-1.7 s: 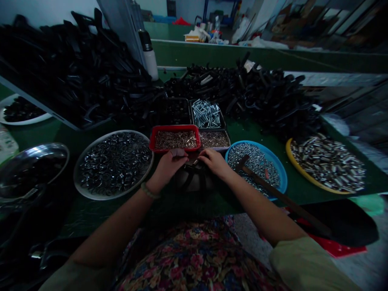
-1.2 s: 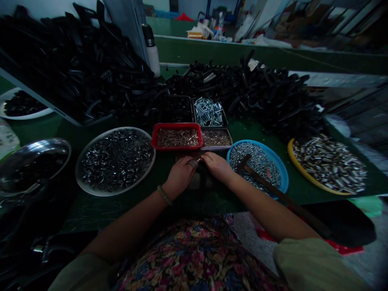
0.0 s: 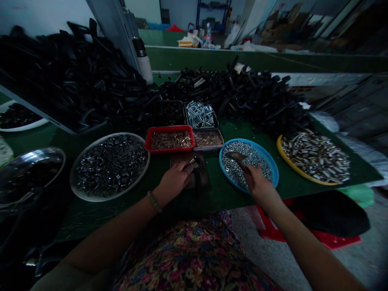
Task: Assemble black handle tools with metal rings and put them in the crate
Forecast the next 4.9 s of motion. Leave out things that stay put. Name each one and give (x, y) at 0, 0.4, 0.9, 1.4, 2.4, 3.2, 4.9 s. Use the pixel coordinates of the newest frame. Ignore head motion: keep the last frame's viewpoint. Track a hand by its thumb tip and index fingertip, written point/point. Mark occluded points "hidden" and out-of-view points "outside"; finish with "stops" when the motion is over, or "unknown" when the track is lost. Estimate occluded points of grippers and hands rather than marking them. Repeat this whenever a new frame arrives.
wooden-handled hammer: (253, 178) (217, 169) (220, 178) (237, 176) (235, 180) (231, 182) (236, 158)
left hand: (189, 176)/(193, 167) (188, 176)/(192, 166) (175, 146)/(175, 136) (208, 135)/(208, 137) (207, 134)/(209, 136) (194, 167)/(192, 165) (58, 158)/(55, 161)
right hand: (243, 174)/(239, 164) (213, 166)/(207, 157) (214, 172)/(208, 159) (230, 169)/(227, 161) (230, 169)/(226, 163) (224, 173)/(220, 167) unknown

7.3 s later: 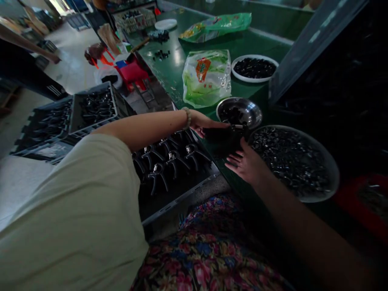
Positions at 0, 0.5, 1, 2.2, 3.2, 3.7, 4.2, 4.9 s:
black handle tool with metal ring: (229, 134) (182, 158) (125, 196) hidden hidden hidden hidden hidden
stack of black handle tools: (221, 143) (180, 171) (128, 204) hidden hidden hidden hidden hidden
right hand: (242, 137)/(227, 146) (188, 168)/(189, 157) (192, 194)/(188, 183) outside outside outside outside outside

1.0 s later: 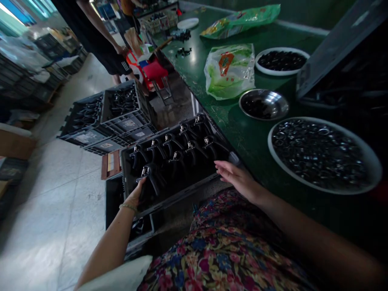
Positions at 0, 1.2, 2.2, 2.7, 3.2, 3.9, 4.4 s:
left hand: (147, 179)/(154, 181) outside outside outside outside outside unknown
right hand: (219, 168)/(213, 163) outside outside outside outside outside unknown

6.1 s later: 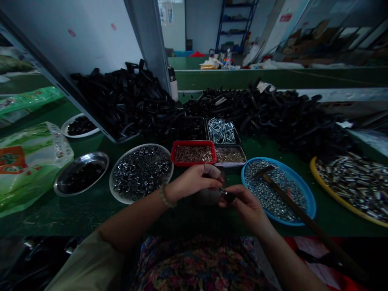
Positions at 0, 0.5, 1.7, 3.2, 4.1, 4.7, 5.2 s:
silver bolt: (223, 192) (229, 183) (226, 168) (228, 192) (224, 188) (222, 190) hidden
small black plastic knob: (230, 197) (235, 188) (233, 175) (236, 196) (228, 197) (226, 197) (233, 200)
black plastic handle: hidden hidden (159, 122) (211, 190) (208, 184) (212, 182) (219, 193)
left hand: (224, 186)/(220, 185) (218, 180)/(230, 184) (163, 130)/(161, 115) (221, 194)/(228, 182) (215, 180)/(209, 172) (224, 184)/(215, 174) (230, 205)/(226, 183)
right hand: (232, 199)/(228, 192) (236, 191)/(233, 183) (234, 175)/(231, 171) (239, 200)/(232, 192) (234, 201)/(224, 192) (230, 202)/(221, 192) (235, 202)/(230, 191)

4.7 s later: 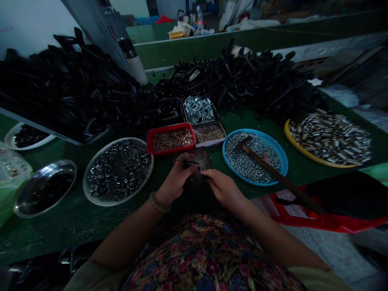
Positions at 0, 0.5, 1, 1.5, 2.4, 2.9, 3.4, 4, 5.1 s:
wooden-handled hammer: (272, 171) (272, 171) (272, 171) (272, 171) (272, 171) (272, 171) (272, 171) (218, 169) (270, 171)
black plastic handle: (189, 166) (196, 175) (191, 170) (180, 164) (193, 166) (192, 167) (192, 166) (192, 166) hidden
left hand: (199, 165)/(192, 157) (206, 185)/(202, 164) (201, 180)/(194, 156) (183, 168)/(189, 148) (193, 176)/(191, 159) stops
right hand: (209, 180)/(200, 173) (211, 180)/(207, 170) (200, 176)/(202, 169) (178, 137)/(180, 136) (199, 152)/(196, 154) (195, 160)/(196, 162) (201, 160)/(200, 155) (208, 162)/(202, 153) (333, 143)/(325, 143)

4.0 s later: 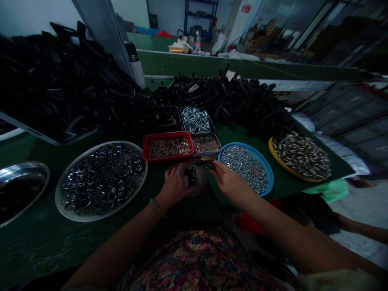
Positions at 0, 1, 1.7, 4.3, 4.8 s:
wooden-handled hammer: (223, 179) (258, 179) stops
black plastic handle: (190, 175) hidden (189, 176) (176, 219) (174, 213)
right hand: (210, 172)/(204, 163) (308, 161)/(302, 160) (303, 147)/(295, 144) unknown

